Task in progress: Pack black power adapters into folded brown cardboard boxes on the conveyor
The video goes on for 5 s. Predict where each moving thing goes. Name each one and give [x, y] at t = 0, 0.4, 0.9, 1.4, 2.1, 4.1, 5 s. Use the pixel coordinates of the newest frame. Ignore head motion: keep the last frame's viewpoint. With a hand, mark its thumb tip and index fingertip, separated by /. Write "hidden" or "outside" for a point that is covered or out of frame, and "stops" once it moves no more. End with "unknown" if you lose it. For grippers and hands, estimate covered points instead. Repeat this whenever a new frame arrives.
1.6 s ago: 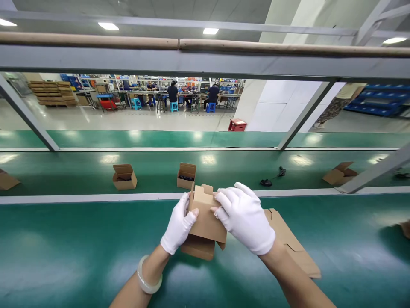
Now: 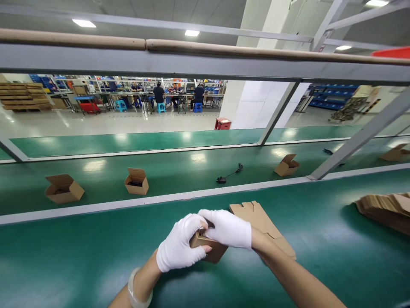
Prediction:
small brown cardboard box: [210, 246] [211, 208] [222, 212] [231, 203] [233, 208] [227, 212] [224, 218]
black power adapter with cord: [222, 180] [222, 180] [206, 181] [190, 162] [172, 186] hidden hidden
left hand: [209, 244]/[207, 230] [206, 220]/[198, 192] [207, 186]/[203, 179] [190, 161]/[189, 159] [170, 184]/[173, 180] [221, 215]/[218, 203] [213, 221]/[213, 209]
right hand: [208, 226]/[202, 223] [223, 210]/[212, 215] [219, 223]/[216, 223] [215, 207]/[211, 204] [197, 212]/[192, 210] [224, 223]/[221, 219] [218, 225]/[219, 228]

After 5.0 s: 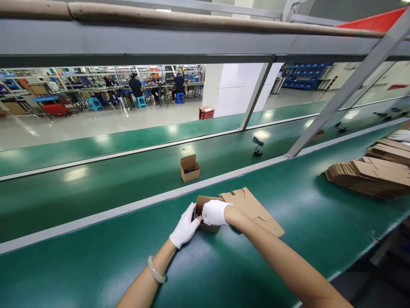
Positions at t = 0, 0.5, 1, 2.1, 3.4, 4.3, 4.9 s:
small brown cardboard box: [208, 215] [182, 214] [103, 196] outside outside outside hidden
black power adapter with cord: hidden [184, 216] [105, 195] hidden hidden hidden hidden
small brown cardboard box: [253, 210] [253, 210] [249, 212] [184, 239] [183, 234] [189, 256] [191, 203]
left hand: [200, 216]/[200, 203] [171, 205]/[172, 197] [98, 189]/[93, 185] [205, 286]/[184, 212] [184, 239]/[176, 232] [192, 253]/[189, 238] [184, 211]/[178, 194]
right hand: [205, 220]/[207, 222] [203, 212]/[199, 212] [245, 190]/[250, 196] [192, 192]/[188, 189] [196, 203]/[185, 194] [190, 237]/[187, 234] [212, 209]/[211, 214]

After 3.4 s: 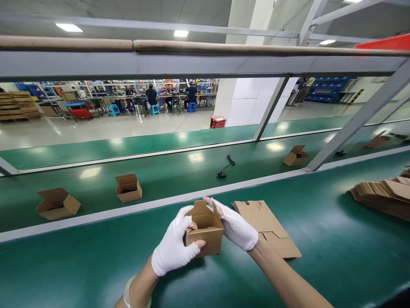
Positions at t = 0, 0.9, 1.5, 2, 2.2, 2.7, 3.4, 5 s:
small brown cardboard box: [205, 231] [210, 252] [211, 203] [225, 209] [223, 206] [232, 206] [232, 206] [224, 202]
black power adapter with cord: [222, 175] [222, 175] [222, 175] [222, 175] [191, 174] [208, 146] [236, 214] hidden
left hand: [201, 239]/[193, 232] [208, 254]/[206, 239] [200, 213]/[194, 196] [185, 186]/[178, 178] [184, 184]/[181, 180] [169, 159]/[170, 154] [205, 211]/[204, 200] [208, 207]/[208, 197]
right hand: [214, 205]/[202, 196] [206, 239]/[203, 236] [229, 213]/[226, 219] [221, 224]/[215, 221] [219, 224]/[215, 222] [190, 222]/[190, 203] [208, 210]/[206, 203] [215, 217]/[211, 215]

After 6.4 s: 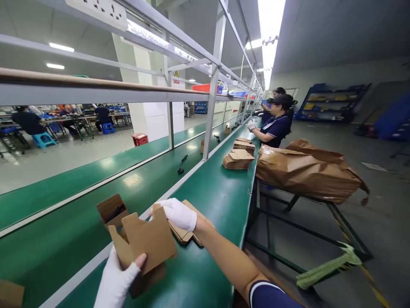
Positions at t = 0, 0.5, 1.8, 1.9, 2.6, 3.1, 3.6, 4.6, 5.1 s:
small brown cardboard box: [146, 246] [139, 269] [146, 261] [143, 257] [156, 234] [150, 231] [147, 243] [147, 243] [155, 239]
black power adapter with cord: [181, 170] [181, 170] [181, 170] [181, 170] [181, 170] [112, 190] [8, 240] [122, 245] hidden
left hand: [146, 250]/[130, 232] [127, 255]/[116, 233] [147, 267]/[141, 253] [143, 262]/[135, 249] [148, 202]/[141, 196] [117, 189]/[118, 188] outside/[33, 222] [122, 250]/[121, 232] [148, 245]/[148, 228]
right hand: [157, 204]/[150, 215] [133, 244]/[142, 233] [146, 241]/[144, 242] [147, 233]/[145, 235] [162, 250]/[158, 249] [145, 248]/[148, 245] outside [141, 225]/[142, 227] [151, 237]/[149, 240]

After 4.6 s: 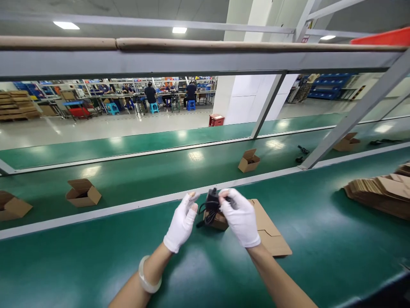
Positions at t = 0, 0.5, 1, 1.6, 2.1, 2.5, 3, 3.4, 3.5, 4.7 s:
small brown cardboard box: [217, 217] [218, 214] [221, 213] [160, 178] [156, 182] stops
black power adapter with cord: [213, 204] hidden hidden [159, 181] [149, 184] hidden hidden hidden hidden hidden
small brown cardboard box: [269, 229] [269, 229] [269, 229] [255, 224] [258, 226] [228, 216] [207, 223] [212, 242] [208, 235] [196, 206]
left hand: [198, 204]/[198, 191] [209, 214]/[212, 201] [211, 215]/[211, 203] [153, 176]/[151, 174] [229, 228]/[215, 193] [219, 225]/[204, 199] [201, 219]/[191, 201] [199, 230]/[192, 221] [201, 231]/[194, 224] [195, 216]/[186, 194]
right hand: [220, 196]/[219, 198] [215, 210]/[211, 210] [214, 219]/[215, 220] [251, 200]/[258, 206] [261, 195]/[259, 194] [240, 195]/[239, 175] [199, 209]/[206, 201] [217, 207]/[209, 194] [225, 201]/[218, 187] [215, 206]/[204, 206]

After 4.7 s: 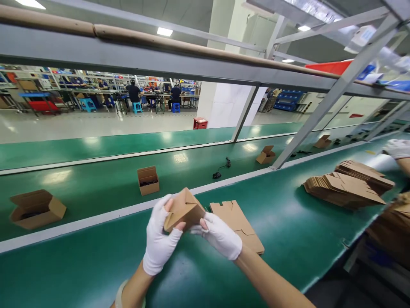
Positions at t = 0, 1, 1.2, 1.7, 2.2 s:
small brown cardboard box: [184, 211] [207, 232] [211, 235] stops
black power adapter with cord: [217, 175] [198, 174] [191, 153] [155, 163] [185, 216]
left hand: [181, 221]/[172, 198] [202, 174]/[199, 171] [194, 151]/[194, 149] [150, 157]/[164, 151] [186, 216]/[187, 203]
right hand: [201, 209]/[191, 210] [205, 247]/[206, 250] [216, 196]/[211, 186] [172, 232]/[171, 231] [190, 216]/[185, 210]

